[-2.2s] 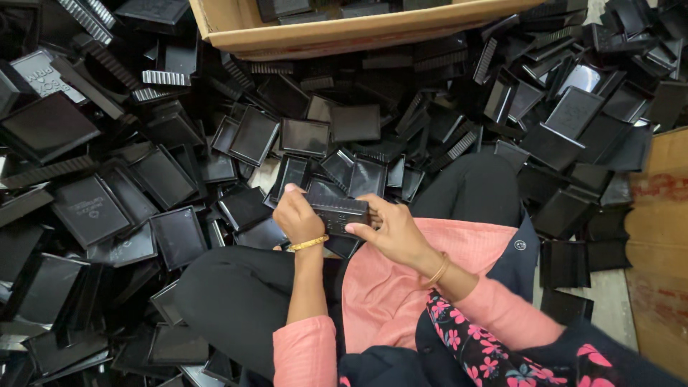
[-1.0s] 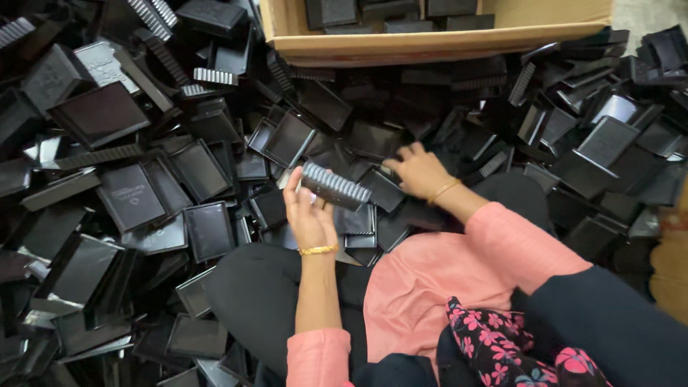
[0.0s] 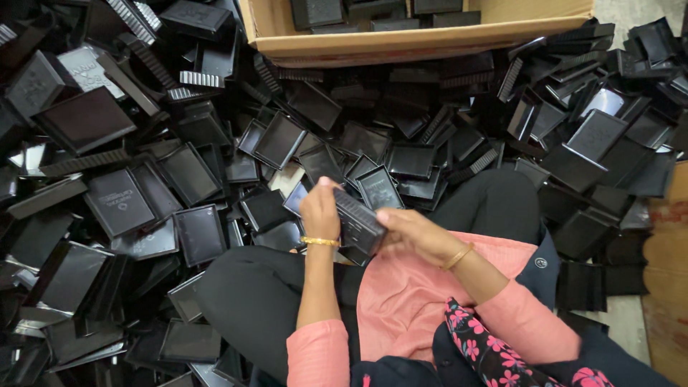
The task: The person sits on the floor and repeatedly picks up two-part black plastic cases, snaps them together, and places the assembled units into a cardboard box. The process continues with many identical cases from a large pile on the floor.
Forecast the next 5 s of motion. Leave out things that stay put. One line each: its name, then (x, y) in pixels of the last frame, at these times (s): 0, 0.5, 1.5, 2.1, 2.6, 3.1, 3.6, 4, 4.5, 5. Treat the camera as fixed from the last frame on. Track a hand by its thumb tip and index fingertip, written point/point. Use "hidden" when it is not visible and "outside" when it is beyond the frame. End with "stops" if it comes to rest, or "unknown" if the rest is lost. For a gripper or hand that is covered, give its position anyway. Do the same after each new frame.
black ribbed case half: (355, 226) (343, 110) hidden hidden hidden hidden hidden hidden hidden hidden
black plastic case half: (359, 217) (347, 99) hidden hidden hidden hidden hidden hidden hidden hidden
black ribbed case half: hidden hidden (359, 215) (368, 229) (334, 189) hidden hidden hidden hidden hidden
black plastic case half: hidden (381, 194) (384, 196) (373, 222) (335, 182) hidden hidden hidden hidden hidden
black plastic case half: hidden hidden (407, 159) (407, 159) (407, 159) (405, 163) (409, 153) (366, 197) (385, 181) (368, 198)
left hand: (325, 181)/(340, 190) (310, 174)/(325, 176) (336, 186)/(352, 176) (341, 181)/(355, 188) (290, 182)/(307, 182) (332, 190)/(326, 184) (332, 193)/(322, 179) (332, 182)/(343, 166) (315, 180)/(346, 166) (328, 182)/(349, 168)
right hand: (376, 220)/(361, 226) (365, 117)/(395, 114) (374, 220)/(390, 199) (376, 220)/(364, 220) (358, 206)/(364, 182) (412, 166)/(391, 156) (422, 159)/(423, 135) (373, 219)/(376, 190) (387, 203)/(390, 173) (362, 223)/(372, 188)

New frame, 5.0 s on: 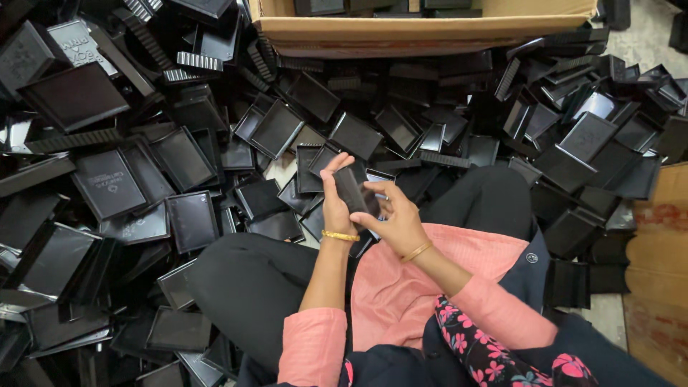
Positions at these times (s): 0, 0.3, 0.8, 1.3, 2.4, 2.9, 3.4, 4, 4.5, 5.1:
black ribbed case half: (348, 193) (349, 217) (352, 204) (346, 208) hidden hidden hidden hidden hidden hidden
black plastic case half: (362, 190) (354, 212) (359, 200) (350, 201) hidden hidden hidden hidden hidden hidden
black ribbed case half: hidden hidden hidden hidden (349, 208) (352, 204) (362, 215) hidden hidden hidden
black ribbed case half: hidden hidden hidden hidden hidden hidden hidden (377, 206) (366, 188) (367, 200)
black plastic case half: (356, 137) (356, 137) (356, 137) (356, 137) (356, 137) (356, 137) (356, 137) (356, 137) (392, 190) (380, 196)
left hand: (323, 173)/(344, 160) (322, 169)/(347, 186) (326, 172)/(337, 164) (307, 173)/(320, 181) (343, 191)/(347, 173) (319, 172)/(349, 166) (328, 173)/(343, 187) (366, 198)/(358, 187) (371, 199)/(361, 159) (348, 178)/(370, 169)
right hand: (356, 215)/(367, 180) (368, 223)/(362, 205) (351, 240)/(364, 195) (365, 219)/(368, 200) (377, 206)/(382, 187) (363, 221)/(381, 176) (370, 230)/(371, 224) (418, 158)/(401, 149) (390, 181)/(398, 154) (371, 222)/(388, 182)

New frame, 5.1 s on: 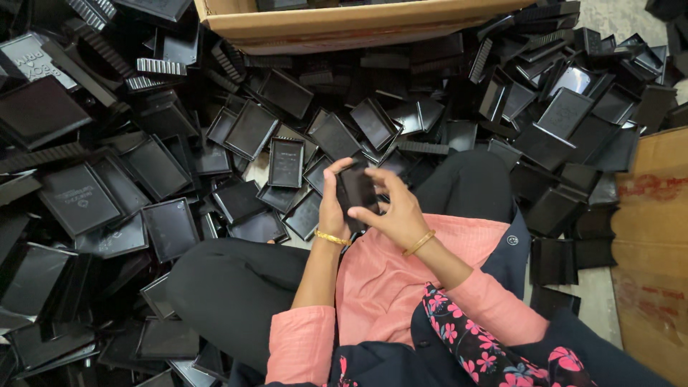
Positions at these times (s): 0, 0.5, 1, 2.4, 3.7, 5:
black ribbed case half: (348, 193) (341, 207) hidden hidden hidden hidden
black plastic case half: (360, 188) (344, 199) hidden hidden hidden hidden
black ribbed case half: hidden (331, 178) (331, 178) (336, 201) hidden hidden
black plastic case half: hidden (392, 172) (392, 172) (360, 186) hidden hidden
black ribbed case half: hidden hidden hidden hidden (321, 189) (337, 201)
left hand: (327, 173)/(349, 162) (294, 171)/(318, 186) (327, 185)/(323, 181) (305, 175)/(331, 167) (313, 185)/(297, 181) (304, 171)/(335, 162)
right hand: (353, 215)/(368, 173) (353, 225)/(356, 200) (415, 7)/(408, 13) (358, 221)/(372, 178) (383, 82)/(371, 79) (355, 210)/(361, 170)

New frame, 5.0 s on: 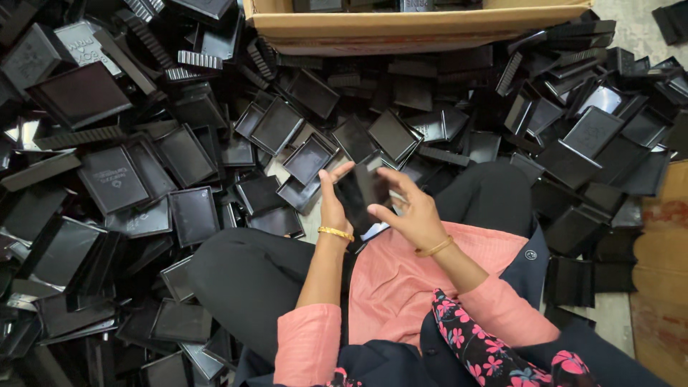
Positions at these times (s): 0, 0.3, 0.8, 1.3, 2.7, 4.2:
black ribbed case half: (353, 202) (352, 202) (354, 215) outside hidden hidden
black plastic case half: (373, 185) (364, 196) (358, 209) outside hidden hidden
black ribbed case half: hidden hidden hidden hidden (347, 171) (334, 137)
black plastic case half: hidden hidden hidden hidden (362, 144) (338, 127)
left hand: (322, 170)/(353, 163) (323, 172)/(353, 167) (309, 176)/(340, 194) (311, 152)/(302, 142) (361, 181)/(324, 148) (281, 176)/(273, 177)
right hand: (370, 212)/(379, 173) (363, 220)/(367, 186) (372, 231)/(366, 216) (421, 70)/(406, 51) (375, 174)/(382, 151) (376, 138)/(388, 131)

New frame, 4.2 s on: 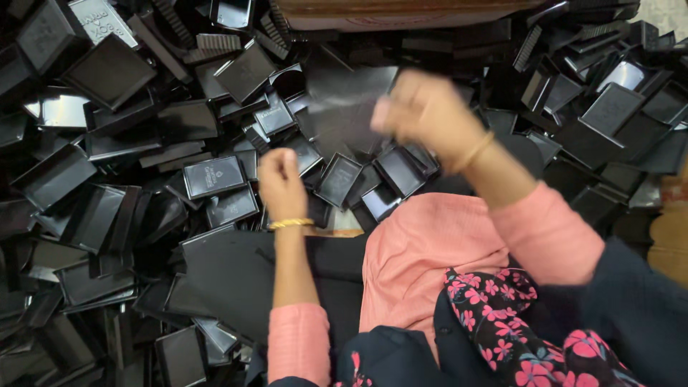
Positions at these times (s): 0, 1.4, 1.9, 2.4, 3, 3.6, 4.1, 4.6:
black ribbed case half: hidden (349, 202) (357, 208) (420, 4) hidden hidden hidden hidden
black plastic case half: hidden (365, 191) (360, 199) outside hidden hidden hidden hidden
black ribbed case half: hidden hidden (344, 172) (340, 175) (322, 171) (346, 205) (347, 207) hidden
black plastic case half: hidden hidden (395, 173) (395, 173) (399, 130) (353, 200) (350, 201) hidden
left hand: (291, 156)/(283, 158) (323, 175)/(349, 167) (318, 170)/(337, 186) (367, 181)/(361, 175) (294, 169)/(315, 147) (316, 162)/(344, 168) (292, 175)/(321, 189) (379, 189)/(374, 180)
right hand: (389, 113)/(401, 107) (363, 213)/(375, 166) (372, 220)/(374, 205) (415, 83)/(433, 78) (411, 154)/(419, 151) (364, 224)/(357, 200) (362, 226)/(369, 203) (365, 85)/(365, 64)

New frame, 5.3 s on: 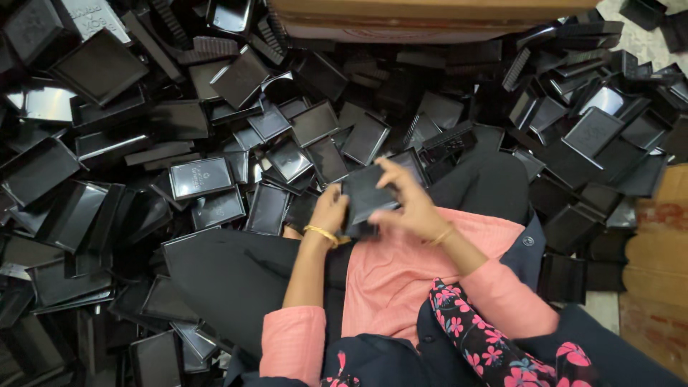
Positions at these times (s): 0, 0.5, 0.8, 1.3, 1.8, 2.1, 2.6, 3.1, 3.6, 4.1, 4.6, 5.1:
black ribbed case half: (357, 211) (347, 202) (344, 202) (347, 200) (338, 211) (407, 10) hidden hidden hidden hidden hidden hidden
black plastic case half: (370, 191) (364, 196) (361, 196) (360, 197) (342, 203) (410, 6) hidden hidden hidden hidden hidden hidden
black ribbed case half: hidden hidden hidden (327, 160) (327, 160) (321, 168) (310, 181) (342, 212) (345, 208) (350, 217) (337, 215) hidden
black plastic case half: hidden hidden hidden hidden hidden hidden (374, 176) (366, 200) (358, 202) (353, 209) (339, 207) hidden
left hand: (345, 199)/(346, 193) (336, 178)/(349, 163) (319, 173)/(343, 165) (327, 179)/(348, 170) (299, 176)/(316, 186) (330, 147)/(340, 150) (305, 186)/(286, 166) (321, 184)/(341, 173) (329, 186)/(344, 172) (313, 183)/(325, 193) (296, 187)/(308, 195) (308, 150)/(281, 140)
right hand: (377, 214)/(384, 184) (366, 211)/(374, 192) (359, 216)/(370, 175) (355, 222)/(360, 186) (353, 223)/(362, 212) (425, 72)/(419, 67) (379, 191)/(382, 171) (365, 225)/(373, 188) (350, 236)/(361, 196) (361, 235)/(361, 213) (349, 231)/(348, 208) (375, 96)/(366, 74)

